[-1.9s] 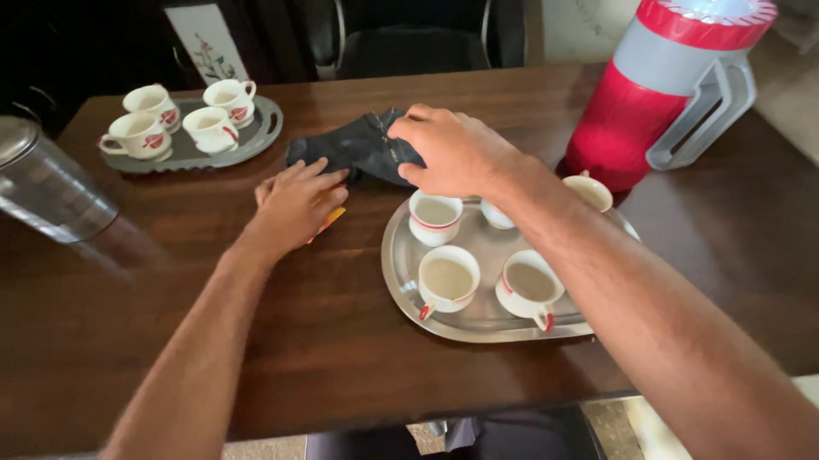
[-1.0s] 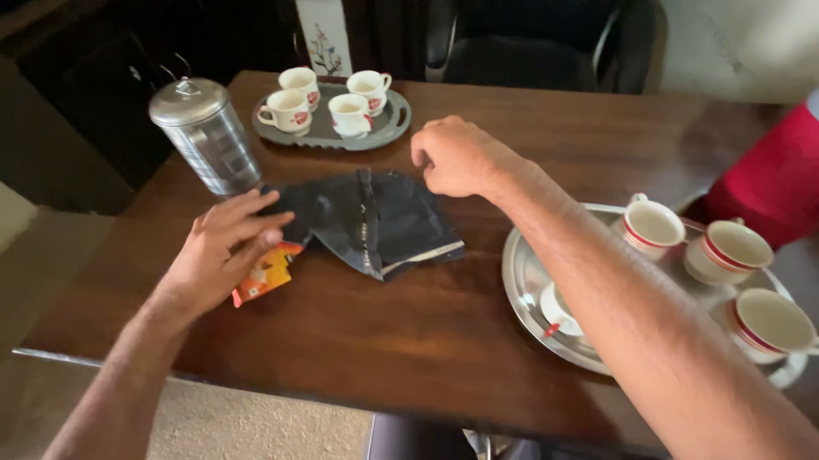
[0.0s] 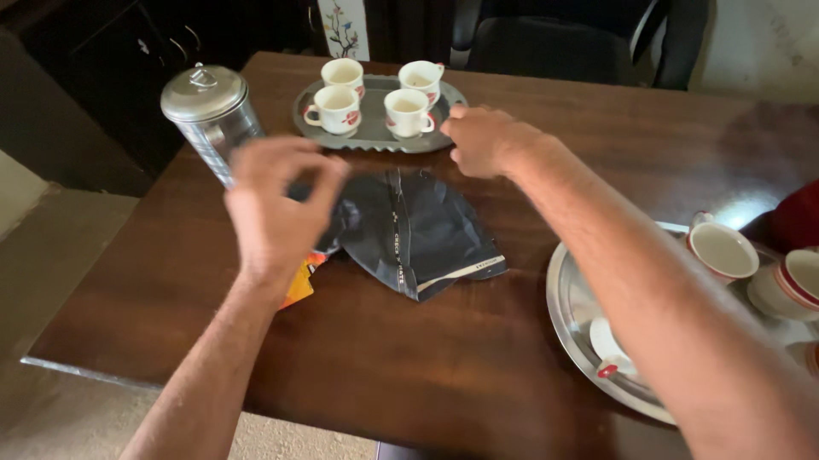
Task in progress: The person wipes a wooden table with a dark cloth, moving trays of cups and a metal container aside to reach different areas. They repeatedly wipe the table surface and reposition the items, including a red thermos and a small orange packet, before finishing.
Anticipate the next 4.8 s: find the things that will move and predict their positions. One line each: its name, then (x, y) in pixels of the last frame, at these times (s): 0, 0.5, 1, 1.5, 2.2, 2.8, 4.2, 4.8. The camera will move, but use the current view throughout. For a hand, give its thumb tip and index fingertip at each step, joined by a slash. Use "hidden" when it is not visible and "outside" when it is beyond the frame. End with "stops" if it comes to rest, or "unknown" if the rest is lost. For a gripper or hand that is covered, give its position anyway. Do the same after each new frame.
dark cloth: (399, 230) (399, 230) (389, 264) (394, 293) (433, 315) stops
steel jug with lid: (215, 121) (215, 121) (265, 147) (297, 149) (307, 152) stops
red thermos: (799, 217) (799, 217) (799, 217) (799, 217) (799, 217) outside outside outside
steel tray with six cups: (710, 319) (710, 319) (710, 319) (710, 319) (710, 319) (739, 308) (746, 318) (746, 318)
left hand: (338, 175)/(324, 167) (263, 158)/(189, 125) (278, 180)/(247, 127) (280, 180)/(239, 112) (563, 254)/(533, 220) (581, 240)/(565, 248) (598, 214)/(578, 211) (483, 161)/(466, 132)
right hand: (459, 155)/(446, 132) (395, 232)/(402, 165) (438, 297)/(436, 282) (411, 335)/(423, 290) outside outside outside (622, 111)/(624, 83)

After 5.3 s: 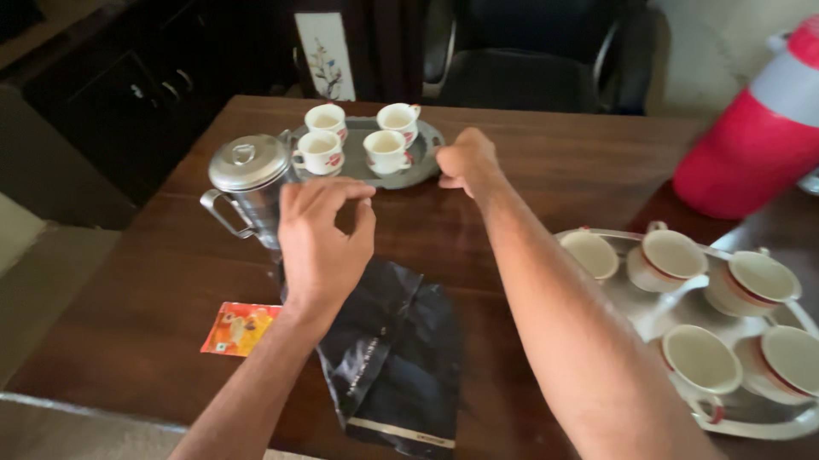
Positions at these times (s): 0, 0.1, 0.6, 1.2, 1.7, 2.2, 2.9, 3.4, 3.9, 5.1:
dark cloth: (384, 348) (384, 348) (384, 348) (384, 348) (384, 348) (384, 348) (384, 348) (384, 348) (384, 348) (423, 340)
small orange packet: (241, 328) (241, 328) (241, 328) (241, 328) (241, 328) (212, 331) (448, 166) (574, 138) (583, 168) (588, 185)
steel jug with lid: (257, 188) (257, 188) (263, 187) (306, 183) (309, 198) stops
gray tray with four cups: (365, 153) (370, 152) (382, 146) (398, 143) stops
left hand: (361, 206)/(365, 196) (330, 191)/(328, 181) (303, 188)/(178, 131) (319, 201)/(238, 127) (235, 258)/(227, 253) (230, 316)/(213, 309) (439, 152)/(416, 167) (549, 159)/(542, 153) (567, 190)/(563, 181) (397, 304)/(401, 304)
right hand: (435, 151)/(448, 148) (433, 152)/(445, 147) (443, 153)/(471, 140) (461, 143)/(474, 141) (432, 142)/(439, 139) (379, 185)/(385, 177) (486, 167)/(479, 156) (597, 146)/(597, 134) (610, 160)/(604, 160) outside/(448, 336)

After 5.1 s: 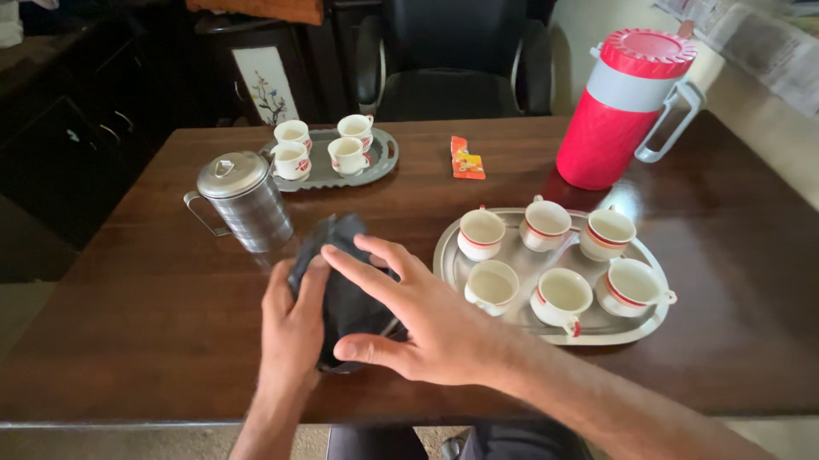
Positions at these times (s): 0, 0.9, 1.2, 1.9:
dark cloth: (343, 291) (750, 272) (690, 284) (724, 271)
left hand: (316, 263)/(324, 267) (367, 301)/(359, 284) (379, 313)/(367, 285) (390, 316)/(376, 276)
right hand: (348, 348)/(334, 254) (742, 254)/(763, 255) (684, 291)/(701, 260) (727, 287)/(738, 256)

